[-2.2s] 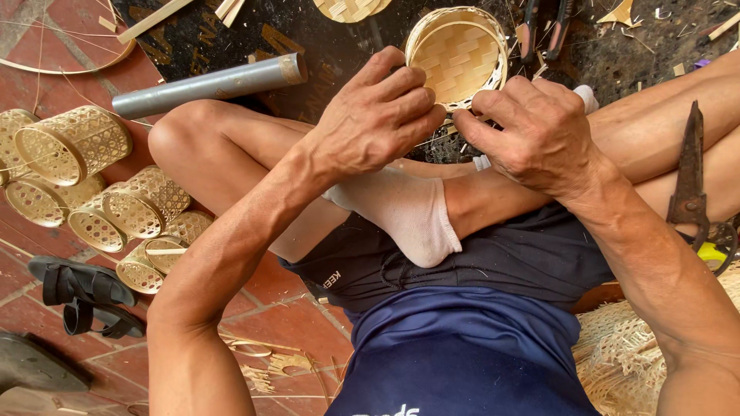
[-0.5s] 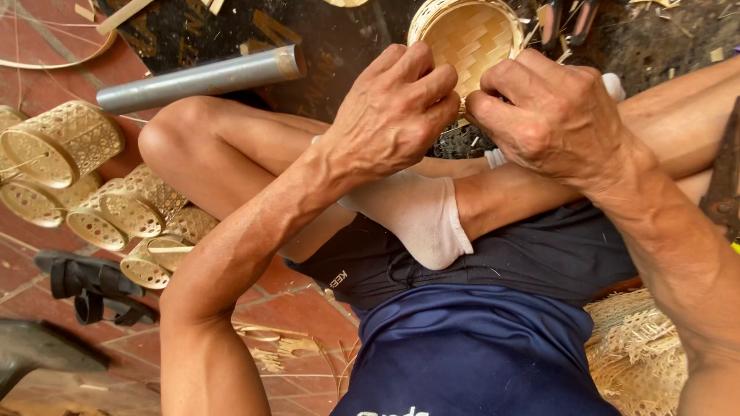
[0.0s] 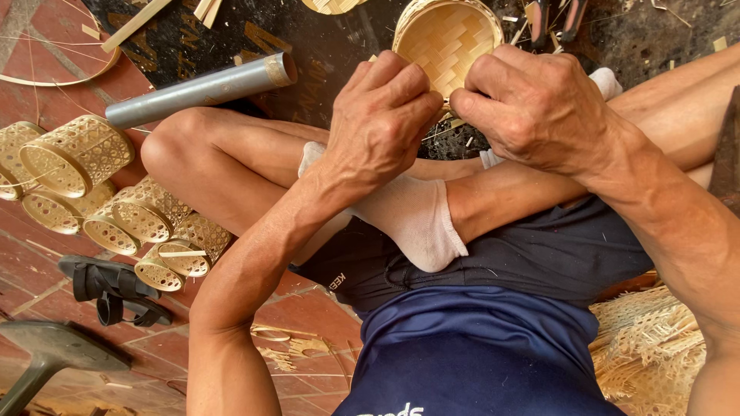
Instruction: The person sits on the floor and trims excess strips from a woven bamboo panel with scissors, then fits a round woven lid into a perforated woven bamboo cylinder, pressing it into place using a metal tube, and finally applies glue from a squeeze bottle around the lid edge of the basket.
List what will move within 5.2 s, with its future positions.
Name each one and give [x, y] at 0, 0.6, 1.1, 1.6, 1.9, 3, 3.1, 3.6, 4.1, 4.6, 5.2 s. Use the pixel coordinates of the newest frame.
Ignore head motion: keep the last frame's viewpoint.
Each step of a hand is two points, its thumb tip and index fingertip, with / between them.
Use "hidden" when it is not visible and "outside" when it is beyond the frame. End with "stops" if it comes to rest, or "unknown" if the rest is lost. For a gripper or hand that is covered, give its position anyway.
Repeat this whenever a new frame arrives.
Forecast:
perforated woven bamboo basket: [449, 46] [448, 32] [448, 21] [451, 21] [454, 21] [455, 41] stops
round woven bamboo lid: [449, 47] [449, 29] [450, 18] [451, 19] [457, 16] [455, 38] stops
left hand: [436, 116]/[436, 105] [439, 88]/[440, 70] [443, 81]/[440, 62] [435, 92]/[439, 76] [437, 84]/[429, 77] [430, 94]/[448, 76] [430, 92]/[448, 75] [435, 96]/[460, 70] [465, 75]/[458, 75] [432, 92]/[457, 77] [454, 95]/[459, 88]
right hand: [471, 97]/[472, 100] [473, 70]/[468, 68] [468, 60]/[472, 59] [468, 74]/[461, 67] [465, 67]/[471, 66] [471, 82]/[474, 78] [470, 87]/[478, 80] [481, 85]/[482, 79] [486, 83]/[486, 81] [479, 86]/[482, 78] [480, 92]/[477, 84]

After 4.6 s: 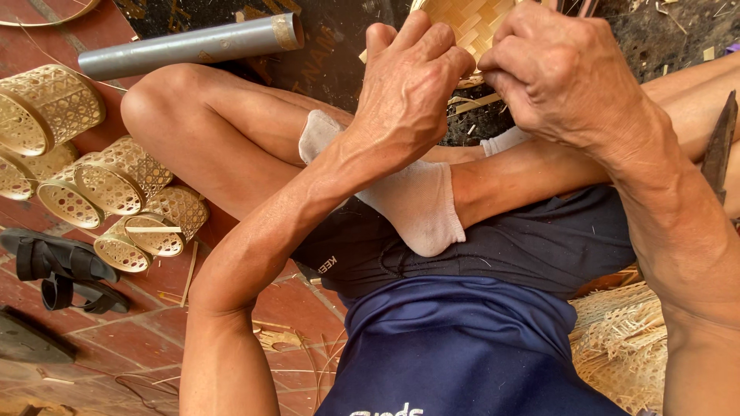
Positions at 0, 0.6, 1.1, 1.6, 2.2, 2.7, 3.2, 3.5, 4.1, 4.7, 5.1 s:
perforated woven bamboo basket: [468, 25] [470, 25] [465, 27] [466, 30] [469, 18] [485, 5] [472, 23] [491, 68] [494, 51] [497, 47] [481, 62]
round woven bamboo lid: [469, 22] [472, 23] [466, 24] [467, 28] [469, 16] outside [467, 27] [484, 61] [492, 38] [494, 34] [476, 53]
left hand: [440, 80]/[466, 65] [463, 83]/[468, 76] [449, 93]/[459, 79] [454, 102]/[464, 79] [457, 88]/[468, 66] [444, 58]/[447, 39] [417, 53]/[401, 47] [412, 97]/[419, 66] [420, 103]/[450, 57] [422, 65]/[445, 27] outside/[474, 3]
right hand: [489, 76]/[494, 67] [490, 81]/[490, 72] [507, 82]/[509, 73] [495, 51]/[519, 36] outside [538, 2]/outside outside [525, 91]/[531, 61] [451, 183]/[469, 63] [476, 115]/[469, 67] [468, 132]/[450, 98]

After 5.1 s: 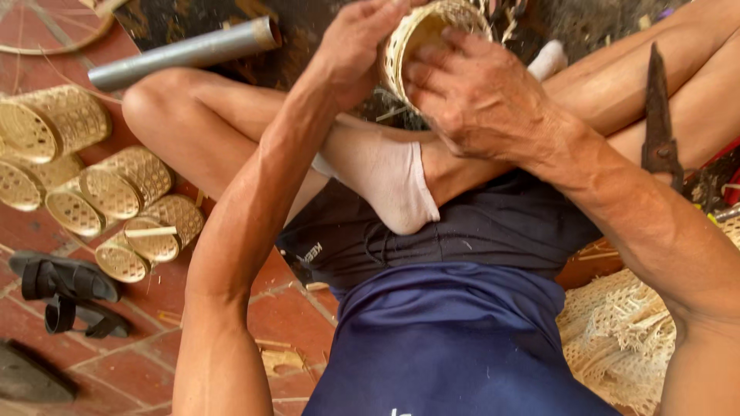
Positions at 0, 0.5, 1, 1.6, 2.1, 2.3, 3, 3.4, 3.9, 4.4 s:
perforated woven bamboo basket: [434, 46] [448, 32] [449, 17] [473, 17] [469, 17] [457, 6] outside outside stops
round woven bamboo lid: [427, 37] [444, 19] hidden hidden [455, 18] [450, 3] hidden hidden hidden hidden
right hand: [429, 108]/[409, 78] [426, 104]/[423, 50] [424, 102]/[426, 26] [429, 114]/[454, 9] [457, 73]/[457, 41] [472, 57]/[467, 41] [455, 48]/[442, 25] [449, 81]/[446, 34] [445, 77]/[456, 24] [440, 84]/[453, 8]

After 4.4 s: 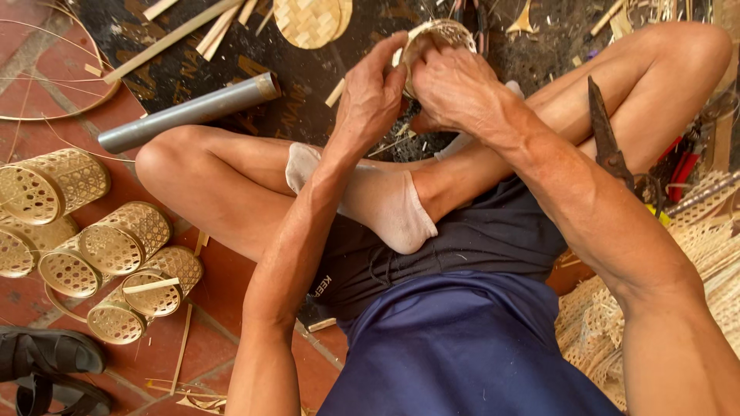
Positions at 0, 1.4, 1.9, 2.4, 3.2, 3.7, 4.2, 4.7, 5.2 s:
perforated woven bamboo basket: [437, 52] [434, 91] [432, 91] [433, 87] [432, 81] [423, 82] [433, 86] [430, 83] [428, 91]
red-handled knife: hidden hidden hidden hidden [487, 72] [475, 69] [511, 50] [492, 75] [523, 47]
left hand: [401, 64]/[402, 33] [407, 141]/[420, 115] [421, 127]/[409, 139] [435, 119]/[427, 135] [439, 108]/[435, 125] [437, 106]/[432, 122] [432, 112]/[428, 127] [437, 118]/[429, 132] [267, 101]/[268, 72]
right hand: [418, 123]/[422, 64] [459, 58]/[455, 36] unknown

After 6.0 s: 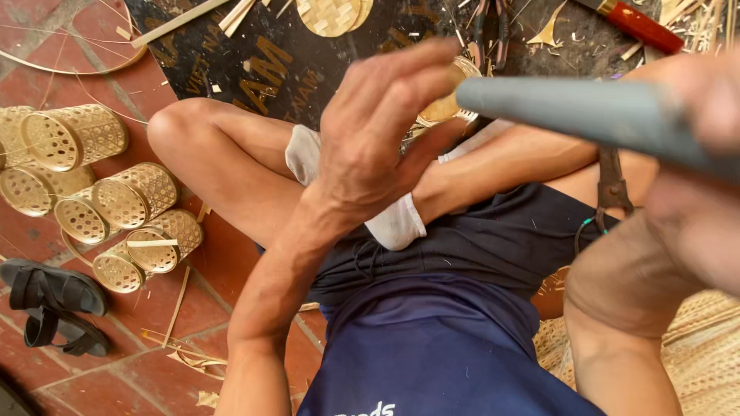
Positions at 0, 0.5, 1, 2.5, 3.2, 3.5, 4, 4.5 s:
perforated woven bamboo basket: [447, 97] [445, 103] [439, 100] [471, 104] [439, 80] [452, 81] [457, 85] [456, 64]
round woven bamboo lid: [441, 105] [448, 89] [443, 87] [457, 100] [427, 74] [438, 82] hidden hidden
gray metal tube: [607, 116] [461, 35] [514, 33] [464, 80] [388, 82] [375, 81] [305, 72] [463, 121]
left hand: [468, 134]/[451, 80] [414, 107]/[417, 90] [412, 108]/[417, 89] [462, 134]/[441, 69] [406, 72]/[410, 34] [419, 70]/[421, 28] [426, 67]/[429, 22] [432, 56]/[451, 2]
right hand: [628, 152]/[630, 147] [526, 134]/[524, 142] [501, 96]/[495, 115] [565, 116]/[565, 128] [574, 118]/[550, 120] [535, 80]/[525, 87] [496, 99]/[502, 91] [571, 201]/[609, 178]

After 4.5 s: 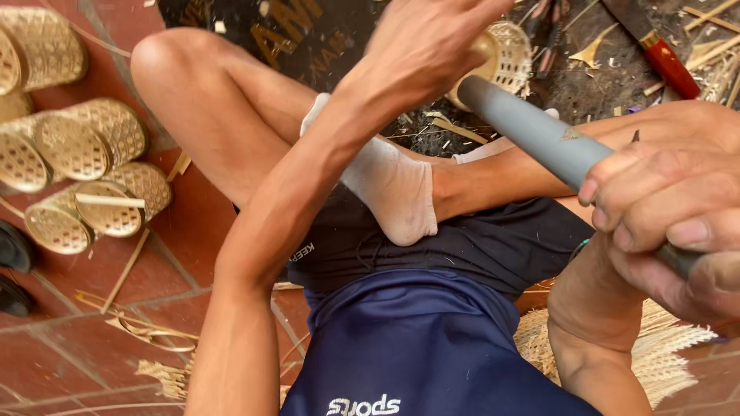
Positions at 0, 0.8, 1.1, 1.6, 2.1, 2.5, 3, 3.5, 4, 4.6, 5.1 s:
perforated woven bamboo basket: [491, 64] [478, 85] [475, 86] [466, 91] [473, 88] [477, 85] [497, 93] [485, 49] [433, 42] [427, 13] [413, 30]
round woven bamboo lid: hidden [476, 75] [466, 84] [465, 88] [463, 94] [473, 79] [484, 92] [468, 72] [446, 45] [455, 6] hidden
gray metal tube: [564, 153] [526, 106] [630, 104] [551, 104] [589, 103] [616, 106] [565, 100] outside outside outside [616, 43]
left hand: [470, 49]/outside [443, 141]/[464, 35] [434, 135]/[480, 15] [452, 144]/[439, 47] [459, 136]/[460, 39] [463, 131]/[468, 29] [466, 125]/[472, 42] [429, 75]/[452, 18] [336, 51]/[433, 32] [341, 45]/[434, 22] [368, 72]/[401, 36]
right hand: [613, 239]/[656, 224] [606, 155]/[582, 161] [669, 180]/[712, 167] [617, 137]/[576, 148] [658, 170]/[622, 155] [725, 90]/[652, 106] [679, 140]/[626, 144] outside unknown

